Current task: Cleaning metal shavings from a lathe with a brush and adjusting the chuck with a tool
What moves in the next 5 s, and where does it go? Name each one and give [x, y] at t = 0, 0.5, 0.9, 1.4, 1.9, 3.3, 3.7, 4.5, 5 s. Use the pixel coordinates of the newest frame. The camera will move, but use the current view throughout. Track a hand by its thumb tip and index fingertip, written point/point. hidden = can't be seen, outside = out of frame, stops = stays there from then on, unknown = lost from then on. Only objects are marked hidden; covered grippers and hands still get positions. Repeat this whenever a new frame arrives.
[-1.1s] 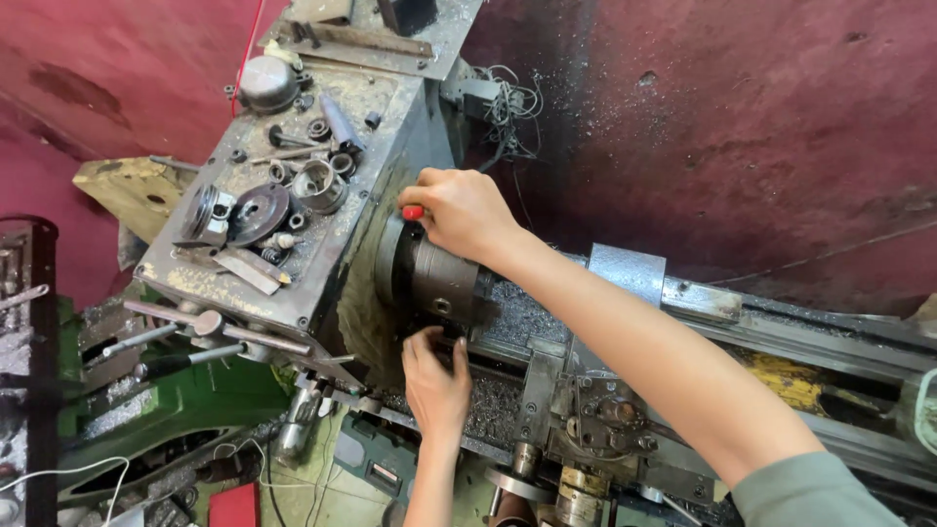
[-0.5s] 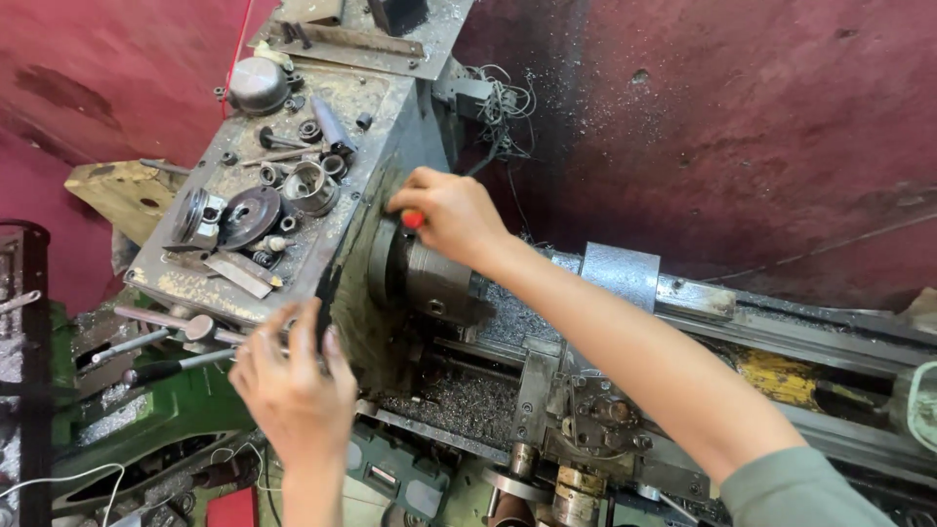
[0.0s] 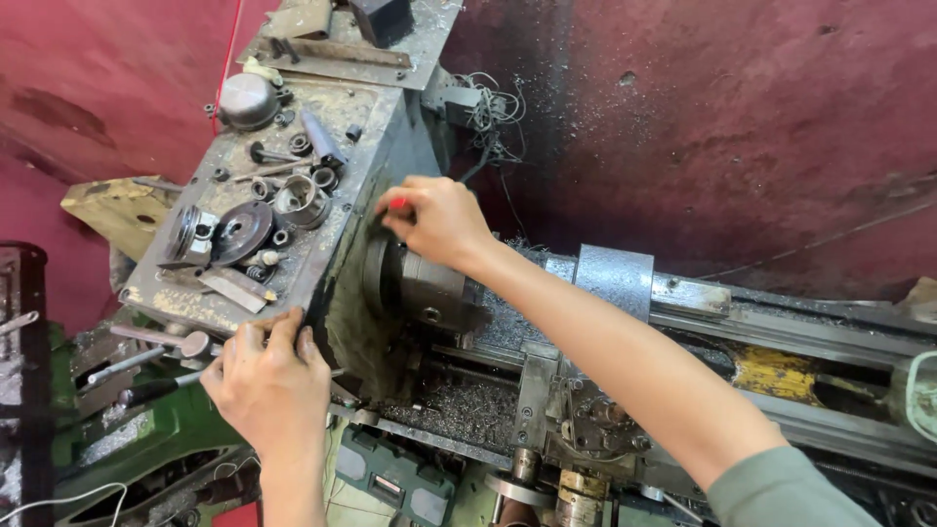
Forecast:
red-handled brush: [395, 206] [372, 281] [377, 241] [405, 195] [388, 224] [370, 290] [383, 295] [376, 305] [383, 255]
left hand: [301, 337]/[296, 314] [302, 336]/[296, 315] [301, 339]/[297, 315] [299, 337]/[297, 313] [299, 335]/[299, 314] [300, 332]/[300, 314] [301, 335]/[302, 312] [376, 344]/[294, 316] [376, 347]/[296, 316]
right hand: [387, 218]/[380, 214] [366, 301]/[365, 293] [383, 238]/[376, 235] [393, 205]/[392, 196] [372, 250]/[375, 243] [367, 303]/[367, 297] [402, 283]/[374, 272] [388, 300]/[380, 292] [391, 251]/[378, 241]

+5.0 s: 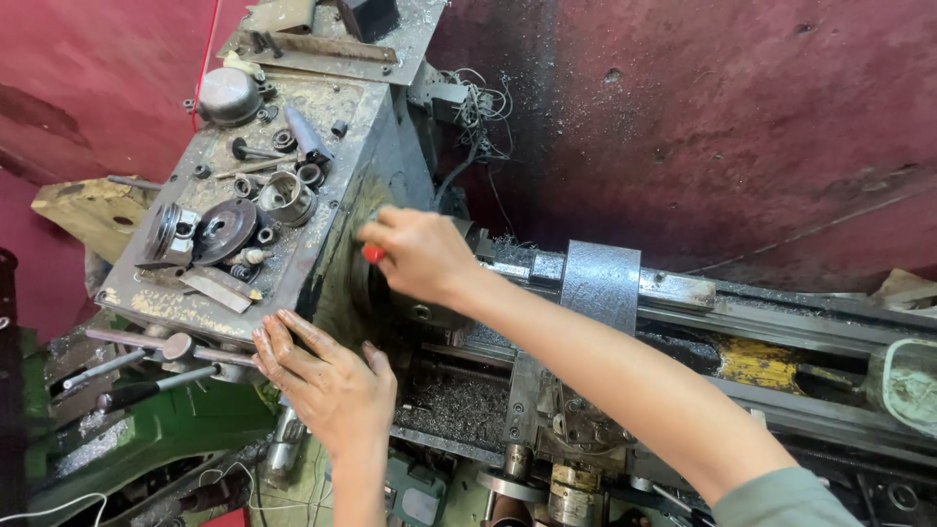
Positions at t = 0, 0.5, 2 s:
red-handled brush: [370, 253] [367, 290] [382, 313]
right hand: [379, 250]/[365, 240] [364, 302]/[352, 291] [379, 326]/[376, 315]

